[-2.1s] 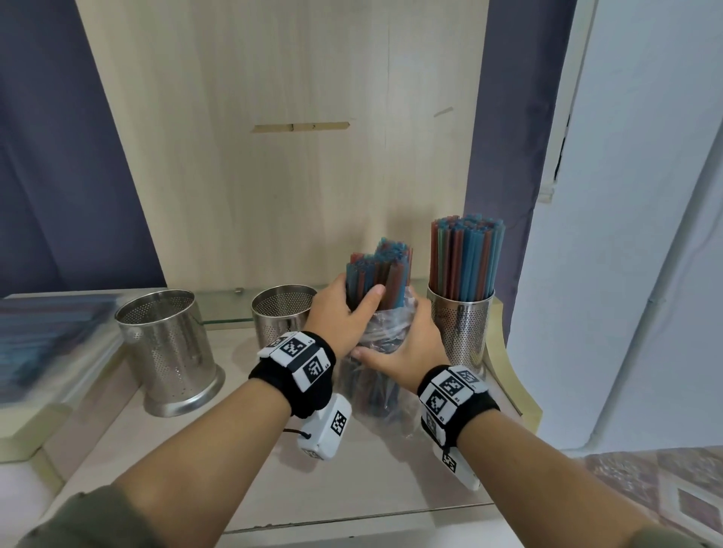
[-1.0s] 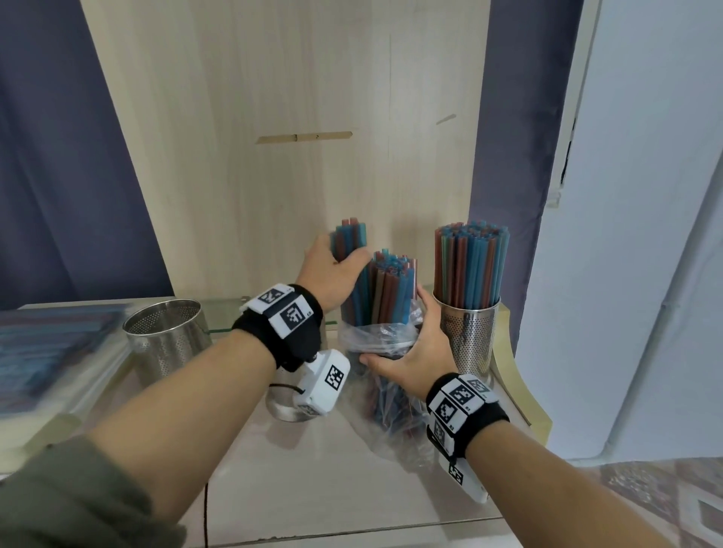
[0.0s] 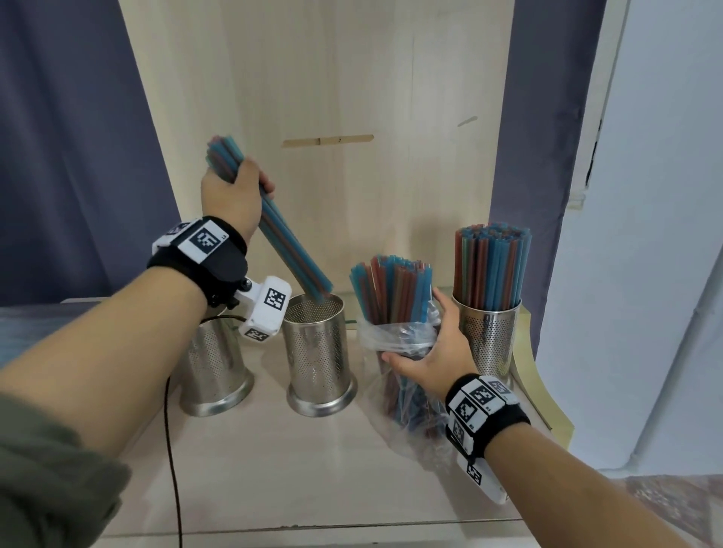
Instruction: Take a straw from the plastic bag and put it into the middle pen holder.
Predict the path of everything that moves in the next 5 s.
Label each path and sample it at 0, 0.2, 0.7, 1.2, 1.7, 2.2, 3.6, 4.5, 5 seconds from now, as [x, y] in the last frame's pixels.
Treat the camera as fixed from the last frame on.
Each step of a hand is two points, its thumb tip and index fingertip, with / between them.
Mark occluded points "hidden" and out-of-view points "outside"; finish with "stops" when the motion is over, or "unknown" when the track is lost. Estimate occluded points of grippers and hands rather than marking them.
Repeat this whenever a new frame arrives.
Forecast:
clear plastic straw bag: [404, 386] [405, 386] [404, 384] [405, 384] [395, 396] [328, 411] [256, 395] [271, 371] [278, 378]
bunch of blue and red straws: [271, 220] [286, 265] [308, 305] [304, 300] stops
left hand: [253, 162]/[263, 180] [281, 204]/[291, 222] [334, 280]/[319, 289] [330, 318]/[277, 288] [381, 354]/[355, 319] [365, 383]/[335, 333] [283, 377]/[209, 294] [282, 345]/[219, 301] [290, 353]/[223, 302]
right hand: [386, 357]/[428, 287] [388, 356]/[430, 287] [388, 355]/[429, 289] [388, 351]/[432, 289] [387, 352]/[416, 311] [361, 400]/[336, 362] [302, 307]/[360, 271] [335, 315]/[361, 252] [273, 309]/[285, 280]

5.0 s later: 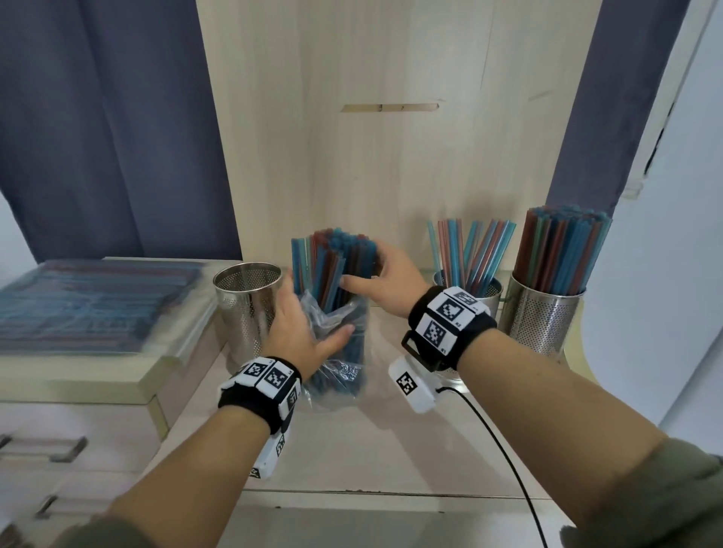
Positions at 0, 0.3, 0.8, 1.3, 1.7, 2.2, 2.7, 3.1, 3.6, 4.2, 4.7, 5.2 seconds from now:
bunch of mostly blue straws: [359, 296] [356, 299] [362, 284] [371, 246] [386, 220] [456, 169] [521, 157] [474, 249] [448, 271] [443, 280] hidden hidden
right hand: [338, 279]/[347, 250] [331, 278]/[338, 266] [350, 234]/[353, 237] [373, 184]/[381, 176] [402, 149]/[411, 137] [502, 89]/[509, 79] [555, 76]/[564, 60] [472, 192]/[477, 182] [446, 224]/[441, 223] [434, 214]/[465, 162] [426, 266]/[461, 230] [310, 282]/[358, 254]

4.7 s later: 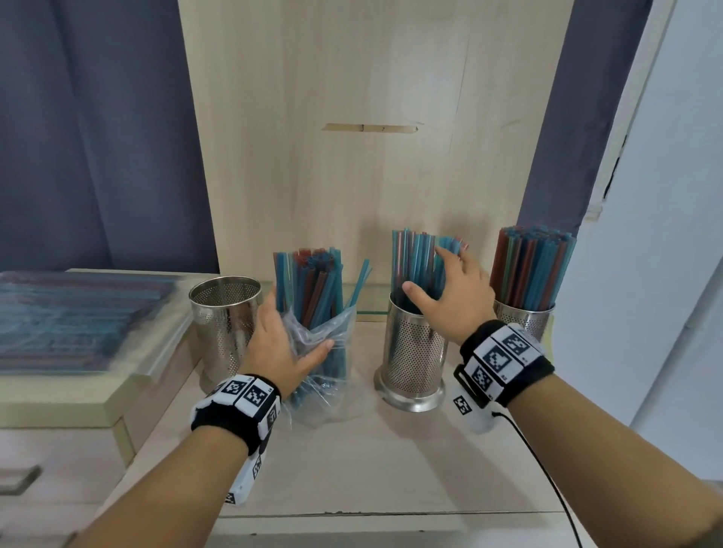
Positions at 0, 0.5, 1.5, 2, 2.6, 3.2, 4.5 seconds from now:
bunch of teal and red straws: hidden hidden [337, 305] [338, 305] [342, 300] [430, 164] [420, 292]
right hand: [406, 282]/[439, 247] [291, 297]/[340, 269] [308, 285]/[310, 279] [313, 281]/[315, 279] [330, 257]/[332, 252] [432, 93]/[442, 84] [404, 246]/[420, 235]

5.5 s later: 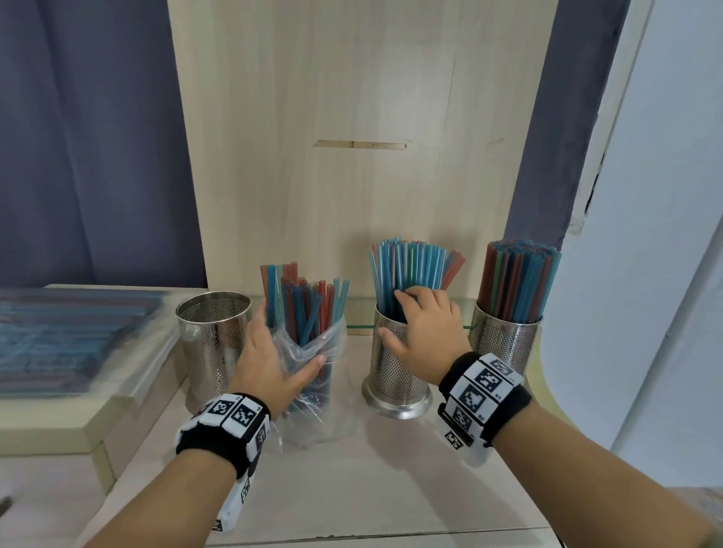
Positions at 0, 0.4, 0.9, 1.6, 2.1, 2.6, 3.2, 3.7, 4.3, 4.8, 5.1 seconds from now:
clear plastic straw bag: [312, 383] [322, 388] [390, 364] [399, 325] [400, 338] stops
perforated steel pen holder: [399, 362] [404, 364] [418, 357] [428, 348] [431, 345] [433, 345] [433, 346] [440, 347] stops
bunch of blue straws: hidden hidden hidden hidden [300, 338] [297, 323] [293, 180] [389, 234] [395, 290] [400, 302] [400, 301]
left hand: [322, 356]/[264, 298] [322, 356]/[264, 299] [324, 339]/[286, 294] [337, 275]/[282, 265] [325, 305]/[307, 315] [316, 270]/[315, 283] [281, 114]/[286, 128] [379, 155]/[381, 174] [412, 245]/[391, 244] [421, 260]/[408, 221] [374, 196]/[354, 190]
right hand: [380, 325]/[397, 290] [405, 342]/[459, 298] [384, 355]/[431, 297] [386, 354]/[431, 295] stops

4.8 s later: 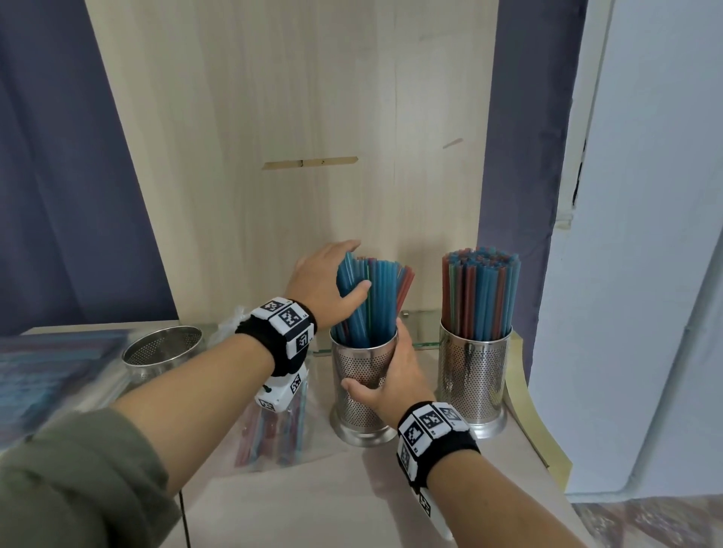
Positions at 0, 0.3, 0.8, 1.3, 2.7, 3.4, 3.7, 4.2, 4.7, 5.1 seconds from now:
clear plastic straw bag: [271, 418] [271, 418] [271, 418] [271, 418] [287, 400] [280, 407] [282, 424] [266, 440] stops
bunch of dark red and blue straws: [275, 416] [275, 416] [275, 416] [279, 372] [267, 352] [257, 351] [265, 364] [183, 217] [270, 254] [327, 289]
left hand: [368, 280]/[356, 239] [301, 222]/[292, 214] [300, 311]/[270, 338] [321, 328]/[286, 343] [317, 320]/[300, 314] [294, 308]/[293, 310] [302, 336]/[302, 337] [221, 148]/[218, 182] [268, 180]/[270, 216] [345, 246]/[330, 260]

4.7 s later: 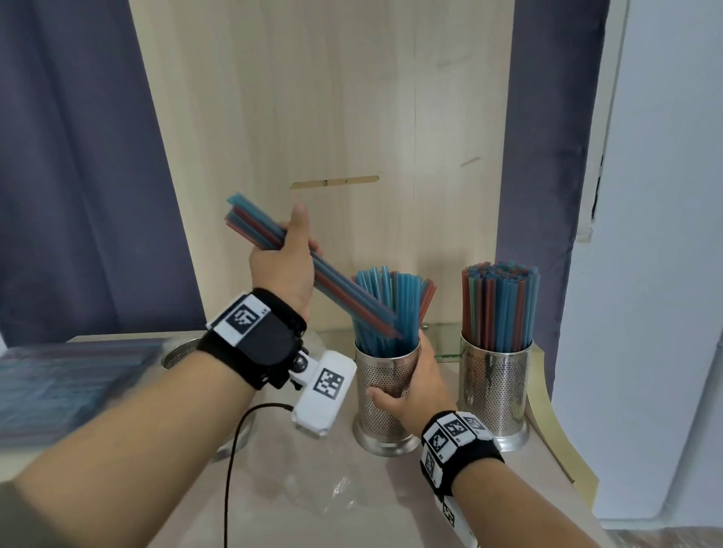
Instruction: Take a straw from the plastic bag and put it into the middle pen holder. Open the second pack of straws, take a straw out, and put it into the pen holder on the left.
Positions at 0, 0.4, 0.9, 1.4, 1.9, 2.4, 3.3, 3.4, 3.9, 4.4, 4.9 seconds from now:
clear plastic straw bag: [307, 450] [307, 450] [307, 450] [307, 450] [307, 450] [307, 450] [282, 419] [280, 424] [275, 434] [296, 441] [302, 444]
perforated steel pen holder: [386, 397] [386, 398] [387, 400] [387, 398] [387, 399] [387, 399] [385, 402] [386, 407] [435, 470] [530, 480] [535, 460]
bunch of dark red and blue straws: [314, 268] [355, 300] [371, 319] [372, 321] [375, 334] [376, 340] hidden hidden hidden hidden hidden
left hand: [301, 201]/[303, 233] [371, 260]/[357, 274] [395, 287]/[366, 268] [388, 305]/[342, 230] [378, 284]/[369, 248] [319, 309]/[292, 282] [324, 430]/[304, 368] [324, 431]/[305, 372] [325, 427]/[300, 376] [324, 424]/[301, 375] [335, 426]/[315, 384]
right hand: [368, 390]/[408, 325] [367, 389]/[408, 326] [367, 391]/[408, 328] [366, 391]/[408, 327] [366, 392]/[407, 329] [366, 393]/[403, 333] [370, 394]/[412, 330] [371, 401]/[409, 331] [430, 467]/[464, 374] [518, 465]/[566, 385] [448, 531]/[466, 522]

